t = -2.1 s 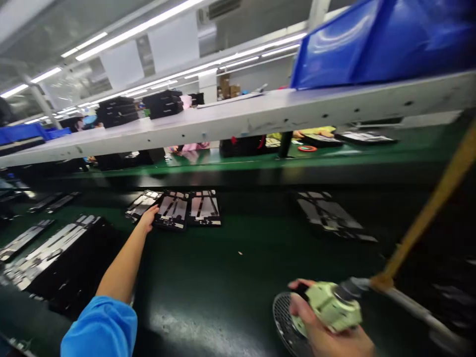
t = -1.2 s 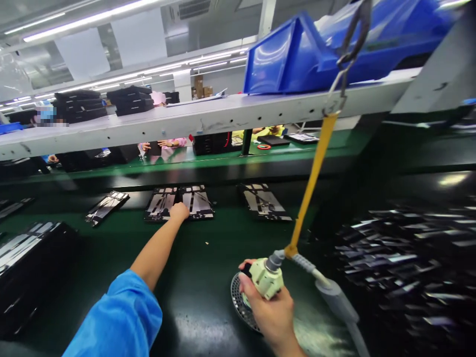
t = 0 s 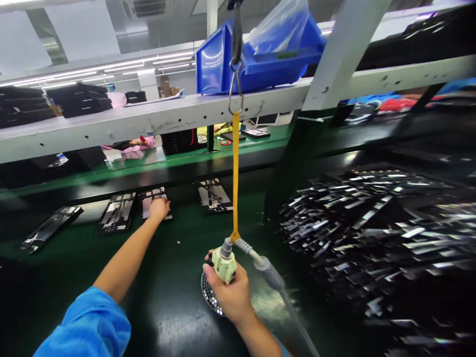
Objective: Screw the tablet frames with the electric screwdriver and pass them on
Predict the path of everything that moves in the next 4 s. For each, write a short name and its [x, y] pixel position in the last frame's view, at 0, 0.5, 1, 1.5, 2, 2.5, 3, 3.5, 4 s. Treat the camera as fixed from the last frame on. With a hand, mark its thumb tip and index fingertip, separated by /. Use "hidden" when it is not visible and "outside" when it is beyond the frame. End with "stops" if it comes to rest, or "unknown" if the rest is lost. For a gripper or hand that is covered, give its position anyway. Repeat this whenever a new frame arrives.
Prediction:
black and silver tablet frame: [155, 203] [149, 207] [150, 243] [162, 314] [164, 314] [164, 307] [164, 306] [162, 303] [161, 284]
left hand: [170, 202]/[167, 200] [140, 209]/[135, 208] [131, 237]/[131, 240] [144, 328]/[148, 311] [151, 342]/[161, 342] outside outside outside [161, 344]/[170, 333]
right hand: [206, 264]/[208, 257] [204, 266]/[206, 258] [204, 262]/[206, 256] [200, 263]/[204, 258] [199, 264]/[204, 258] [199, 266]/[202, 260] [198, 266]/[203, 260] [200, 266]/[204, 258] [191, 267]/[195, 258]

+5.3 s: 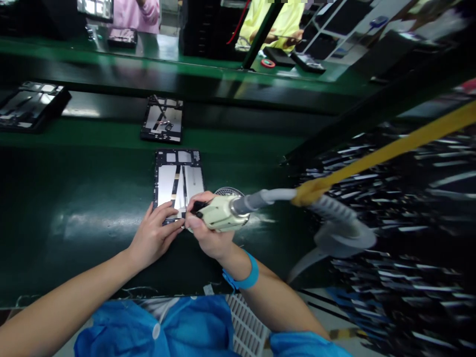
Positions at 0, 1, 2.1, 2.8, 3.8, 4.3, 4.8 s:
pale green electric screwdriver: [222, 213] [262, 187] [212, 212] [243, 199] [256, 182] [265, 183] [258, 185]
black and silver tablet frame: [179, 186] [186, 189] [168, 187] [166, 117] [150, 112] stops
black and silver tablet frame: [164, 119] [164, 119] [164, 119] [164, 119] [74, 98] [205, 255] [245, 272]
left hand: [176, 228]/[184, 223] [175, 228]/[183, 223] [179, 230]/[184, 217] [178, 152]/[180, 144] [79, 115]/[81, 114] [149, 226]/[144, 210] [180, 229]/[182, 228]
right hand: [188, 217]/[194, 200] [233, 182]/[240, 177] [178, 215]/[184, 199] [214, 195]/[218, 186] [228, 176]/[230, 176] [240, 179]/[242, 172] [234, 185]/[236, 179]

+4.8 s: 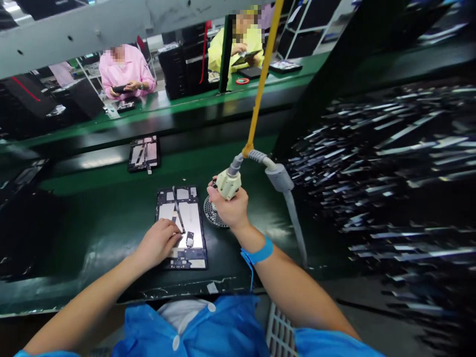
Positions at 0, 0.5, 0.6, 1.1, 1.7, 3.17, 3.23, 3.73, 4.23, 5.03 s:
pale green electric screwdriver: [228, 183] [228, 183] [228, 184] [229, 185] [233, 187] [203, 201] [203, 201] [218, 192] [233, 184] [232, 186]
black and silver tablet frame: [181, 227] [180, 224] [181, 225] [181, 224] [180, 222] [178, 197] stops
left hand: [181, 234]/[183, 234] [172, 269]/[182, 265] [174, 271]/[184, 266] [177, 269]/[186, 265] [176, 261]/[184, 255] [183, 231]/[188, 227] [183, 230]/[188, 227] [187, 224]/[189, 221] [183, 229]/[188, 226] [181, 231]/[187, 228]
right hand: [209, 187]/[212, 183] [208, 189]/[211, 184] [207, 189]/[210, 184] [207, 190]/[210, 185] [209, 190]/[213, 183] [180, 209]/[183, 196] [181, 208]/[183, 196] unknown

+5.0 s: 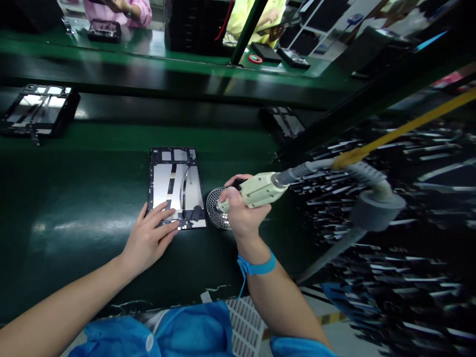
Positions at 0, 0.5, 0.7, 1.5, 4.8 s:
pale green electric screwdriver: [258, 190] [257, 203] [218, 208] [198, 217] [264, 156]
black and silver tablet frame: [176, 188] [158, 191] [151, 190] [158, 185] [31, 102]
stack of black tablet frames: outside outside outside outside [1, 218]
left hand: [172, 229]/[179, 226] [177, 232]/[180, 218] stops
right hand: [228, 185]/[234, 181] [224, 196]/[231, 184] [198, 208]/[203, 191] [176, 215]/[181, 197] [41, 243]/[73, 212]

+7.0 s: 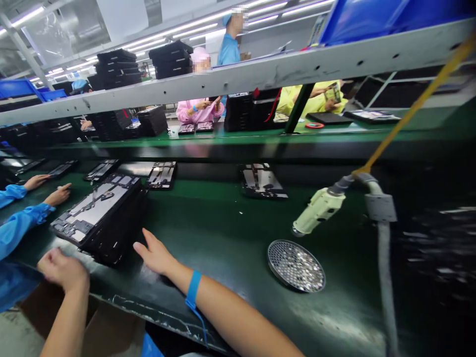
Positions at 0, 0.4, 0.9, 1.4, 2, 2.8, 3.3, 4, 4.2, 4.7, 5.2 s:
pale green electric screwdriver: [319, 210] [319, 210] [319, 210] [319, 210] [319, 210] [319, 210] [319, 210] [319, 210] [299, 213] [316, 232] [314, 232]
black and silver tablet frame: [262, 180] [262, 180] [252, 183] [238, 193] [238, 279] [238, 272] [241, 271] [240, 259] [239, 239] [237, 230] [236, 230]
left hand: [63, 249]/[65, 249] [180, 208]/[179, 207] [237, 185]/[230, 183] [210, 192]/[206, 188] [207, 324]/[206, 272] [227, 298]/[226, 304] [224, 321]/[235, 317] [223, 303]/[236, 302] [231, 278]/[238, 275] [230, 268]/[238, 265] [230, 268]/[239, 266]
right hand: [135, 245]/[143, 230] [228, 284]/[220, 272] unknown

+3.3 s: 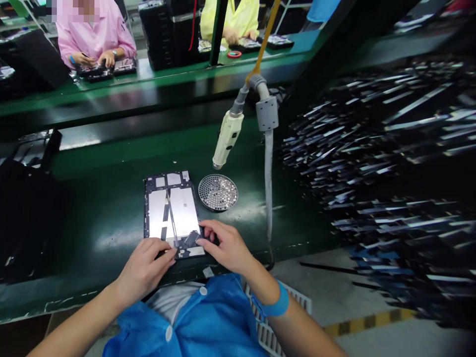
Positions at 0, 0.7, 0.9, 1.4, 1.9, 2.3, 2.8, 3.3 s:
pale green electric screwdriver: [228, 138] [228, 138] [211, 139] [227, 153] [225, 154] [187, 171] [182, 175] [238, 149]
black and silver tablet frame: [172, 215] [169, 204] [167, 185] [166, 175] [165, 175] [161, 175] [161, 174] [166, 175]
left hand: [170, 257]/[177, 250] [169, 243]/[179, 238] [173, 220]/[179, 215] [172, 213]/[179, 207] stops
right hand: [198, 239]/[198, 226] [200, 174]/[213, 155] [193, 146]/[199, 139] [210, 158]/[214, 149] [211, 158]/[217, 150] [178, 180]/[182, 168] [170, 188]/[172, 179] [220, 152]/[225, 146]

